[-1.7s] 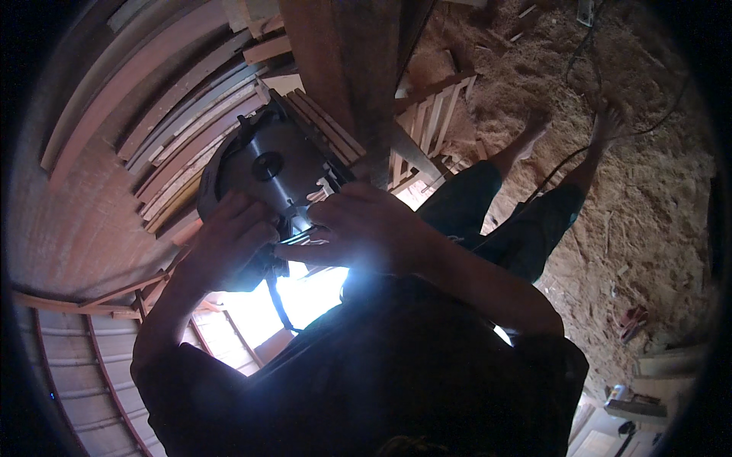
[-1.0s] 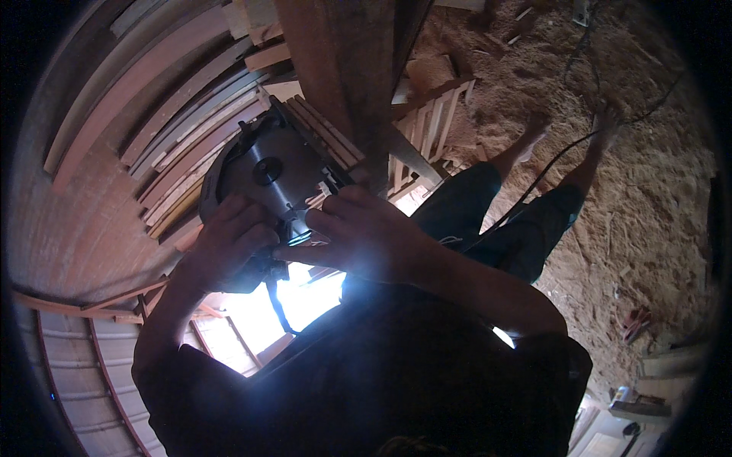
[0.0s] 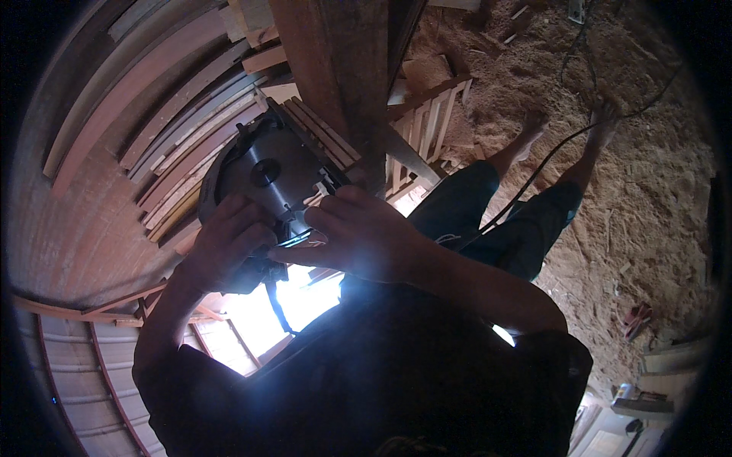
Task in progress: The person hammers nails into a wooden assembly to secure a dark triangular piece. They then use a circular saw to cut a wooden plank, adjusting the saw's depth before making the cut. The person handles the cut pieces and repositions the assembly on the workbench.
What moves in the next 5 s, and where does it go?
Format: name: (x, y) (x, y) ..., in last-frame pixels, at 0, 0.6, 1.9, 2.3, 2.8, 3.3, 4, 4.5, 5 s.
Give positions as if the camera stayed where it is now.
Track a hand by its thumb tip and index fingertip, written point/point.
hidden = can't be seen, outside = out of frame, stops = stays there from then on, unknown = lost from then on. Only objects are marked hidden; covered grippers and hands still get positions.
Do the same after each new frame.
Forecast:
teal circular saw: (269, 192) (268, 192) (276, 189) (266, 204) (267, 209) (275, 208) (286, 206) (284, 197) (281, 199)
left hand: (279, 258)/(268, 240) (281, 259)/(273, 234) (284, 226)/(279, 218) (290, 211)/(287, 201) (306, 200)/(293, 189) (320, 192)/(307, 176) (321, 198)/(323, 181) (323, 197)/(319, 182) (320, 187)/(324, 174)
right hand: (312, 261)/(267, 248) (313, 268)/(268, 250) (361, 208)/(299, 221) (374, 199)/(308, 205) (303, 225)/(328, 211) (308, 224)/(326, 211) (329, 217)/(343, 207) (327, 205)/(349, 192) (349, 218)/(307, 205)

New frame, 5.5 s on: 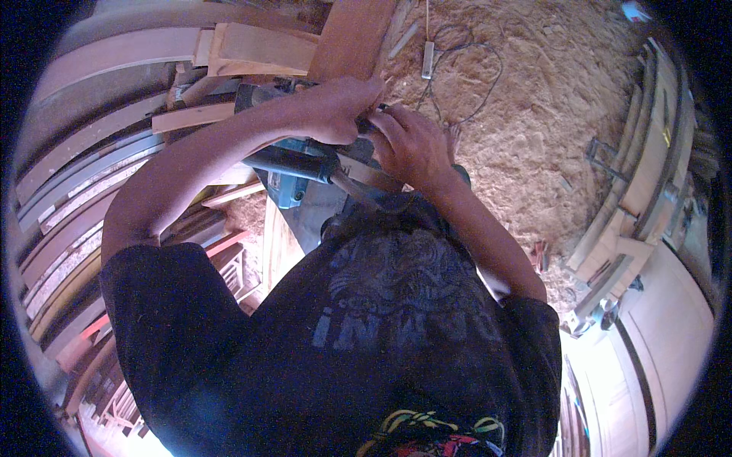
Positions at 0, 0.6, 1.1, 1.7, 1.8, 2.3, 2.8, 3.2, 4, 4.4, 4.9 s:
teal circular saw: (300, 146) (300, 145) (298, 140) (299, 145) (300, 145) (300, 144) (298, 142) (301, 142) (300, 150) (306, 147) (301, 126)
left hand: (362, 128)/(368, 106) (353, 126)/(369, 105) (358, 122)/(367, 106) (355, 127)/(374, 107) (355, 126)/(373, 106) (351, 123)/(371, 108) (351, 123)/(369, 106) (354, 123)/(371, 107) (347, 133)/(363, 110) (348, 135)/(361, 115) (365, 133)/(376, 107)
right hand: (369, 135)/(370, 115) (367, 136)/(375, 111) (364, 135)/(373, 115) (367, 133)/(372, 114) (365, 133)/(371, 114) (365, 131)/(372, 119) (363, 127)/(372, 120) (362, 125)/(373, 120) (356, 132)/(363, 128) (356, 135)/(365, 138) (386, 174)/(389, 164)

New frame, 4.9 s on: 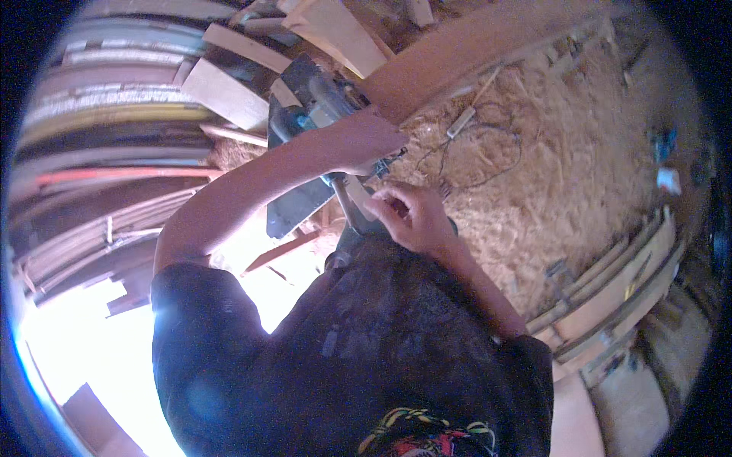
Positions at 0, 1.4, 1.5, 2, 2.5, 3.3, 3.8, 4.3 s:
teal circular saw: (329, 123) (329, 130) (344, 135) (509, 218) (503, 279) (511, 248) (505, 256) (500, 267)
dark triangular board with wooden strip: (300, 177) (300, 177) (300, 177) (308, 162) (247, 167) (299, 163) stops
left hand: (375, 159)/(396, 144) (352, 212)/(353, 210) (361, 209)/(364, 207) (355, 185)/(371, 190) (280, 191)/(276, 186) (340, 193)/(351, 202) (346, 190)/(357, 195) (345, 192)/(356, 197)
right hand: (373, 203)/(380, 196) (325, 128)/(333, 118) (346, 131)/(352, 122) (502, 221)/(512, 213) (490, 270)/(495, 275) (494, 240)/(499, 241) (488, 247)/(492, 253) (486, 255)/(488, 263)

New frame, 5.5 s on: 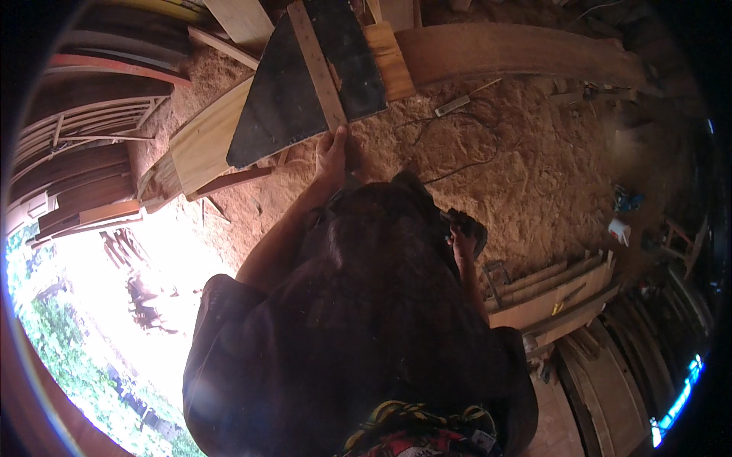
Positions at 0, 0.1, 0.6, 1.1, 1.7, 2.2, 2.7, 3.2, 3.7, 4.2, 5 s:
teal circular saw: (465, 232) (467, 234) (464, 234) (465, 233) (456, 225) (447, 197) (430, 175) (422, 175) (419, 172) (417, 170) (379, 162)
dark triangular board with wooden strip: (307, 86) (306, 84) (303, 79) (308, 78) (314, 74) (319, 70) stops
left hand: (340, 127)/(350, 138) (340, 129)/(349, 140) (342, 130)/(351, 142) (298, 149)/(272, 110) (292, 150)/(273, 98) (288, 148)/(286, 95) stops
right hand: (452, 224)/(456, 227) (451, 225)/(455, 228) (450, 225)/(453, 230) (449, 225)/(452, 229) (450, 218)/(455, 219) (442, 203)/(452, 197) (418, 188)/(432, 179) (404, 190)/(419, 176) (398, 190)/(416, 175) (395, 189)/(417, 172) (349, 186)/(369, 169)

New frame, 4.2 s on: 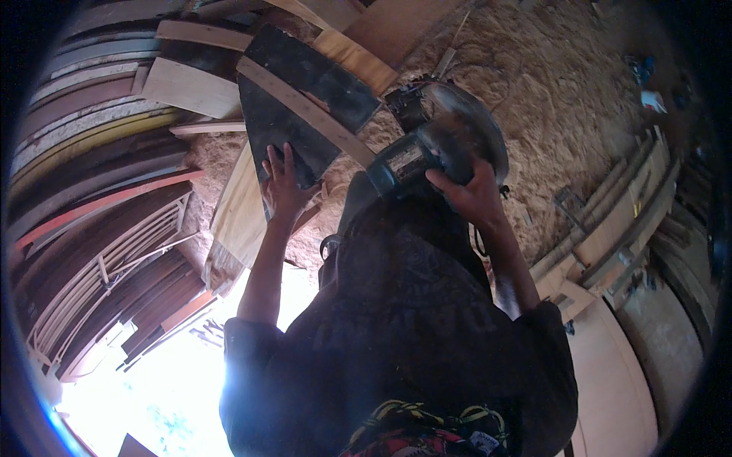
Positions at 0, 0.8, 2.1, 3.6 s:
teal circular saw: (440, 145) (401, 157) (373, 135) (478, 174)
right hand: (430, 174)/(442, 147) (384, 195)/(395, 169) (336, 189)/(343, 161) (469, 202)/(478, 179)

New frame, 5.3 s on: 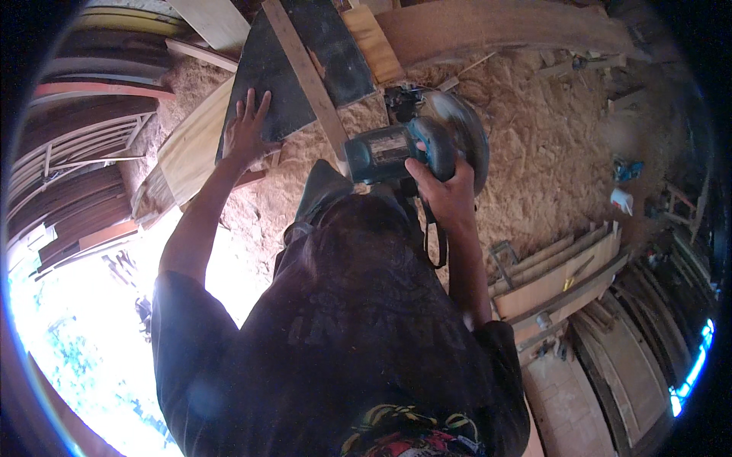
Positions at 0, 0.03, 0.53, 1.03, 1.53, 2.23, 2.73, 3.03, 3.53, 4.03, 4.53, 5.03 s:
teal circular saw: (426, 143) (427, 143) (419, 147) (363, 129) (354, 116) (342, 93) (337, 86) (334, 74) (336, 66) (332, 66) (330, 59) (327, 52)
left hand: (278, 145)/(268, 89) (278, 145)/(269, 89) (279, 142)/(269, 87) (288, 144)/(276, 89) (293, 151)/(278, 93) (290, 154)/(277, 98) (288, 147)/(276, 102) (287, 146)/(274, 102) (275, 149)/(265, 110) (270, 153)/(267, 128) (269, 154)/(262, 132) (272, 159)/(264, 131)
right hand: (410, 161)/(420, 145) (411, 161)/(421, 145) (400, 169)/(413, 150) (342, 155)/(357, 135) (336, 154)/(348, 140) (317, 128)/(328, 114) (310, 121)/(325, 103) (299, 111)/(312, 93) (283, 101)/(295, 81) (277, 94)/(293, 75) (275, 85)/(289, 66) (272, 78)/(287, 57)

